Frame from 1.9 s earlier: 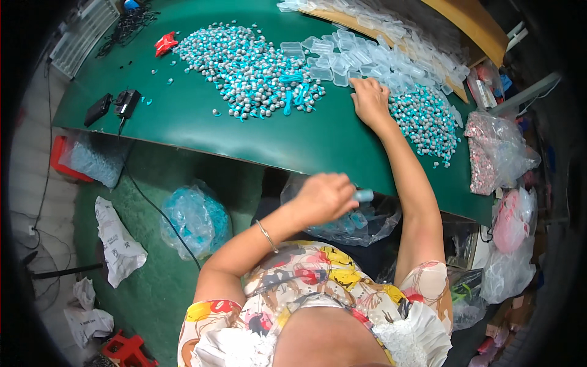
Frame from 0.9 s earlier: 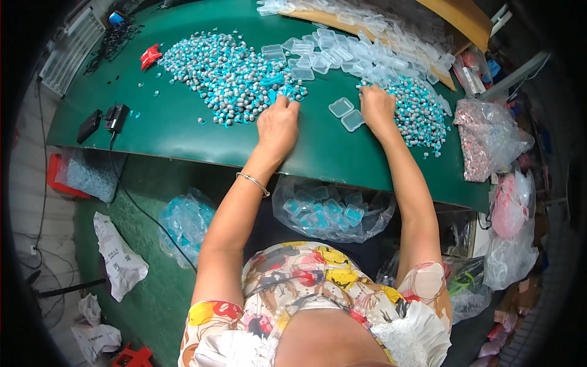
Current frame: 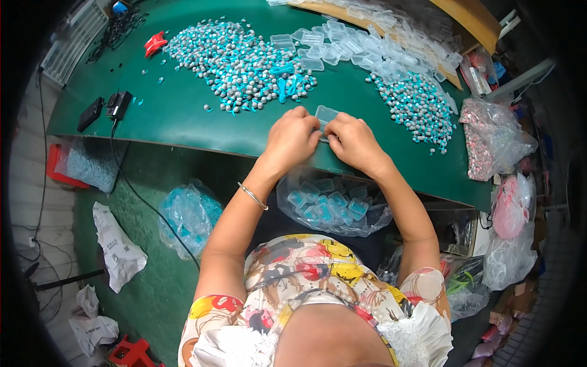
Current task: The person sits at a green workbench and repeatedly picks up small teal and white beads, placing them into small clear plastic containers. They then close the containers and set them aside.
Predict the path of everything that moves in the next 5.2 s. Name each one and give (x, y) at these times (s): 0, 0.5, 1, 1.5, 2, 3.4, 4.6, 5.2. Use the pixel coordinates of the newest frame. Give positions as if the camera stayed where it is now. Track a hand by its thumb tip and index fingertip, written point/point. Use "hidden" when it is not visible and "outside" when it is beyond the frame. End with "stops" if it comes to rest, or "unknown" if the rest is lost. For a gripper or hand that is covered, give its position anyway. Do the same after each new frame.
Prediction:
clear plastic case: (326, 122) (328, 129) (326, 127) (323, 125) (325, 127) (356, 191) hidden hidden
clear plastic case: (311, 60) (311, 60) (311, 60) (311, 60) (311, 60) (311, 59) (339, 129) (339, 129)
teal plastic clip: hidden (294, 77) (322, 116) (318, 132) (325, 132) hidden hidden hidden
left hand: (316, 133)/(314, 126) (320, 141)/(318, 117) (320, 145)/(315, 123) (320, 145)/(314, 123) (319, 147)/(314, 127) (347, 198)/(344, 186) (310, 112)/(312, 112) (314, 124)/(314, 117)
right hand: (332, 136)/(330, 133) (306, 84)/(296, 79) (336, 119)/(335, 113) (333, 138)/(329, 132) (340, 117)/(336, 109) (322, 74)/(315, 61) (367, 82)/(371, 79) (367, 86)/(367, 83)

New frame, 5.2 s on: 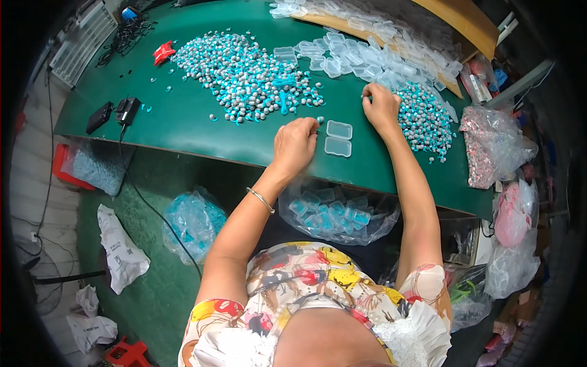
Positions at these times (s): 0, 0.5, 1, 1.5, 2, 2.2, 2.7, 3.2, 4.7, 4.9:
clear plastic case: (338, 139) (338, 139) (337, 138) (334, 141) (329, 153) (334, 145) (329, 145) (331, 144) hidden hidden
clear plastic case: hidden hidden hidden hidden hidden hidden hidden hidden (344, 102) (346, 121)
teal plastic clip: (283, 103) (283, 103) (283, 103) (283, 103) (284, 101) (314, 104) (327, 150) (332, 151) hidden hidden
left hand: (314, 134)/(315, 127) (322, 113)/(319, 105) (329, 142)/(328, 139) (334, 158)/(331, 139) (331, 164)/(328, 142) (333, 164)/(331, 141) (329, 166)/(325, 142) (330, 165)/(327, 141) (309, 121)/(309, 111) (315, 116)/(313, 111)
right hand: (366, 97)/(366, 94) (362, 138)/(363, 131) (346, 151)/(346, 144) (345, 134)/(343, 129) (287, 106)/(293, 102) (321, 112)/(323, 106) (338, 151)/(336, 144) (346, 133)/(339, 122) (349, 114)/(344, 104) (337, 137)/(336, 127)

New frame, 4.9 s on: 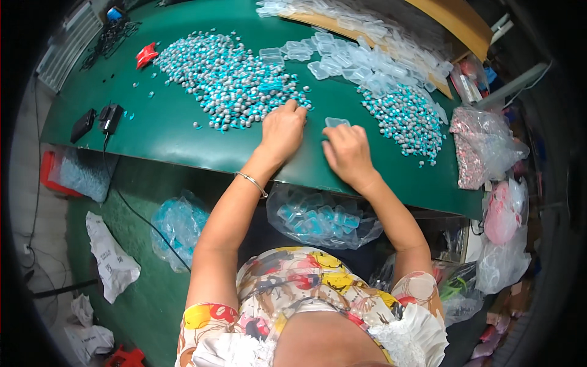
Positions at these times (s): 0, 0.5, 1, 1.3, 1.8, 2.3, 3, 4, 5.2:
clear plastic case: (337, 127) (337, 137) (336, 137) (335, 136) (325, 144) (319, 147) (316, 147) (323, 167) hidden
teal plastic clip: hidden hidden hidden hidden hidden (299, 97) (317, 150) hidden hidden
left hand: (304, 121)/(302, 115) (303, 129)/(297, 126) (328, 141)/(328, 135) (334, 148)/(333, 136) (320, 163)/(320, 140) (314, 167)/(312, 143) (311, 167)/(309, 144) (317, 173)/(311, 168) (301, 131)/(302, 125)
right hand: (327, 143)/(326, 134) (365, 105)/(363, 99) (348, 147)/(348, 141) (341, 148)/(341, 142) (317, 109)/(314, 104) (308, 104)/(303, 95) (330, 137)/(325, 128) (322, 140)/(318, 132) (369, 109)/(368, 107)

